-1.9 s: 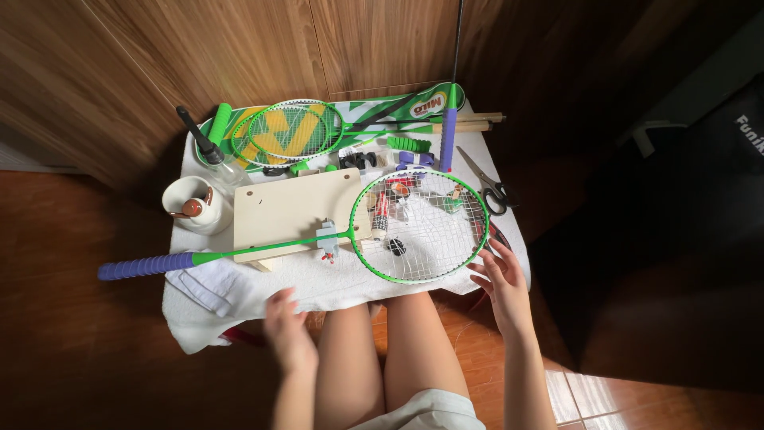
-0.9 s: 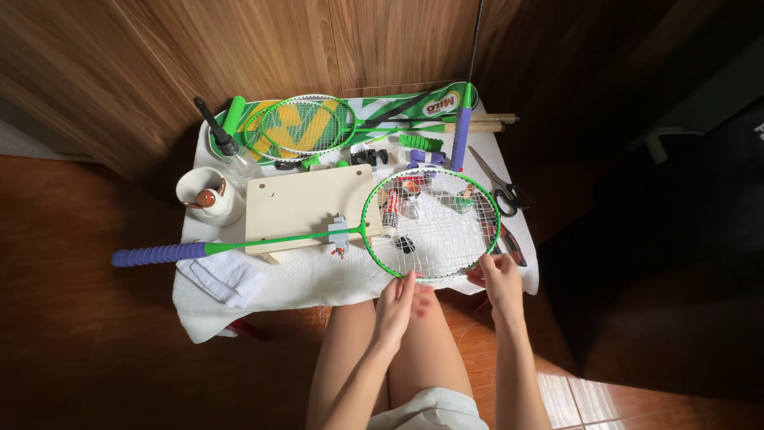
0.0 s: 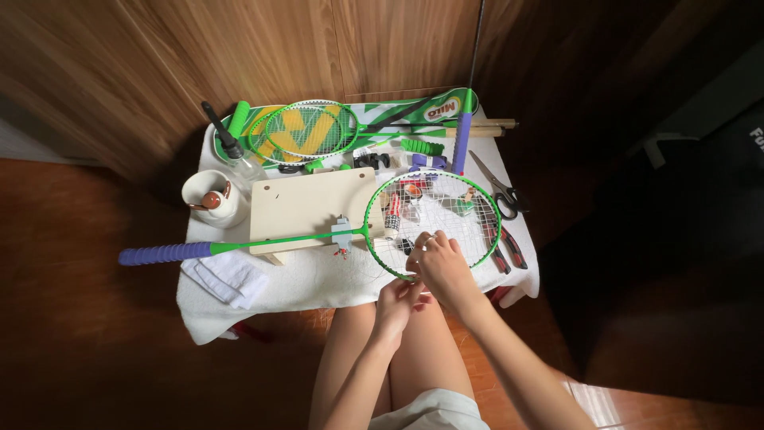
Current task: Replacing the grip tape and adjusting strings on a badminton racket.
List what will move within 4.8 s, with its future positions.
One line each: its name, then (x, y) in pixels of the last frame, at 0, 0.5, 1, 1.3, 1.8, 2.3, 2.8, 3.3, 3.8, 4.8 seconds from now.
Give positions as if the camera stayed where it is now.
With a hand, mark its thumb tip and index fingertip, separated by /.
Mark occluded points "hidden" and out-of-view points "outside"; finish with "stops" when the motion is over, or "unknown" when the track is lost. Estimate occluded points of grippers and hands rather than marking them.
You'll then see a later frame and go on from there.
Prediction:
white racket string: (415, 265) (454, 246) (468, 261) (442, 265) (402, 282) (439, 260) (457, 262) (465, 276) (461, 290) (481, 284)
left hand: (420, 279)/(425, 283) (418, 278)/(424, 285) (420, 284)/(429, 300) (420, 277)/(414, 278) (444, 276)/(442, 272) (451, 258)/(452, 253) (456, 257)/(458, 252) (430, 279)/(445, 297) (426, 280)/(436, 285) (422, 280)/(433, 284)
right hand: (416, 268)/(413, 262) (522, 213)/(508, 224) (500, 253)/(500, 242) (473, 258)/(475, 253) (490, 248)/(491, 239) (495, 249)/(494, 231) (492, 259)/(490, 246) (489, 268)/(479, 269) (515, 281)/(492, 280) (513, 275)/(496, 277)

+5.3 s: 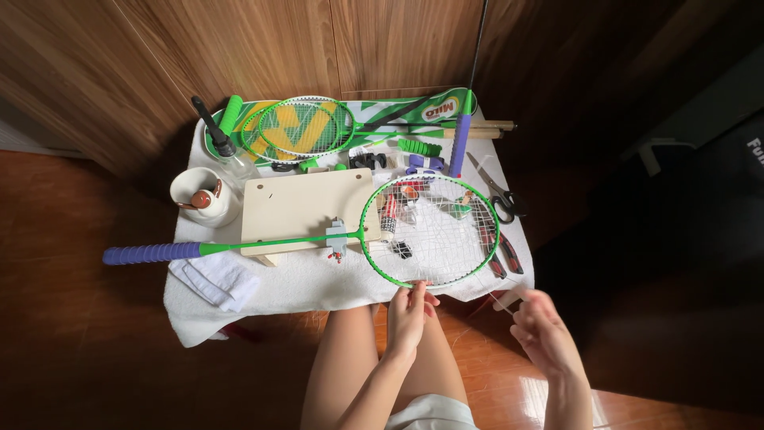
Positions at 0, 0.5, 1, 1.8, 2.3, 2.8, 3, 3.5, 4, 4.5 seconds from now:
white racket string: (504, 305) (548, 303) (567, 311) (586, 333) (510, 336) (475, 284) (479, 312) (458, 307) stops
left hand: (422, 283)/(432, 286) (422, 282)/(432, 287) (425, 284)/(435, 288) (427, 283)/(437, 288) (432, 291)/(427, 290) (429, 295)/(432, 289) (427, 294)/(433, 285) (435, 275)/(426, 271) (399, 259)/(395, 252) (395, 267)/(384, 269)
right hand: (537, 301)/(525, 293) (589, 327)/(594, 330) (655, 345)/(638, 340) (744, 402)/(710, 372) (570, 400)/(577, 375) (484, 281)/(489, 279) (480, 279)/(484, 279) (477, 278)/(478, 279) (495, 281)/(504, 266) (481, 263)/(502, 240)

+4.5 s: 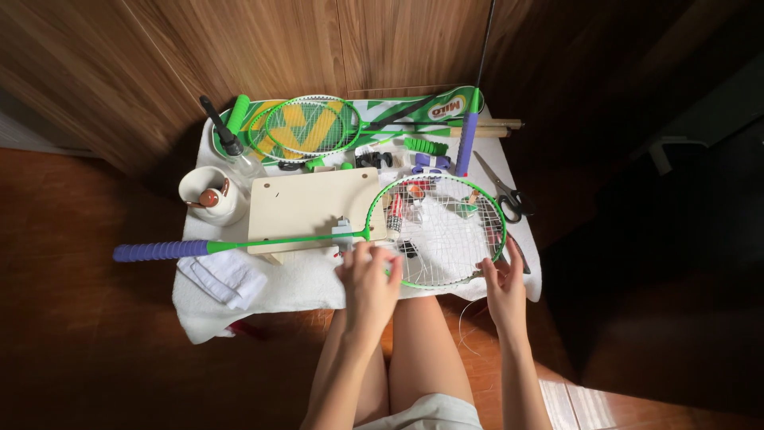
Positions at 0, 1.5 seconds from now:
white racket string: (466, 306) (404, 272)
right hand: (487, 259)/(508, 237) (418, 271)/(417, 273)

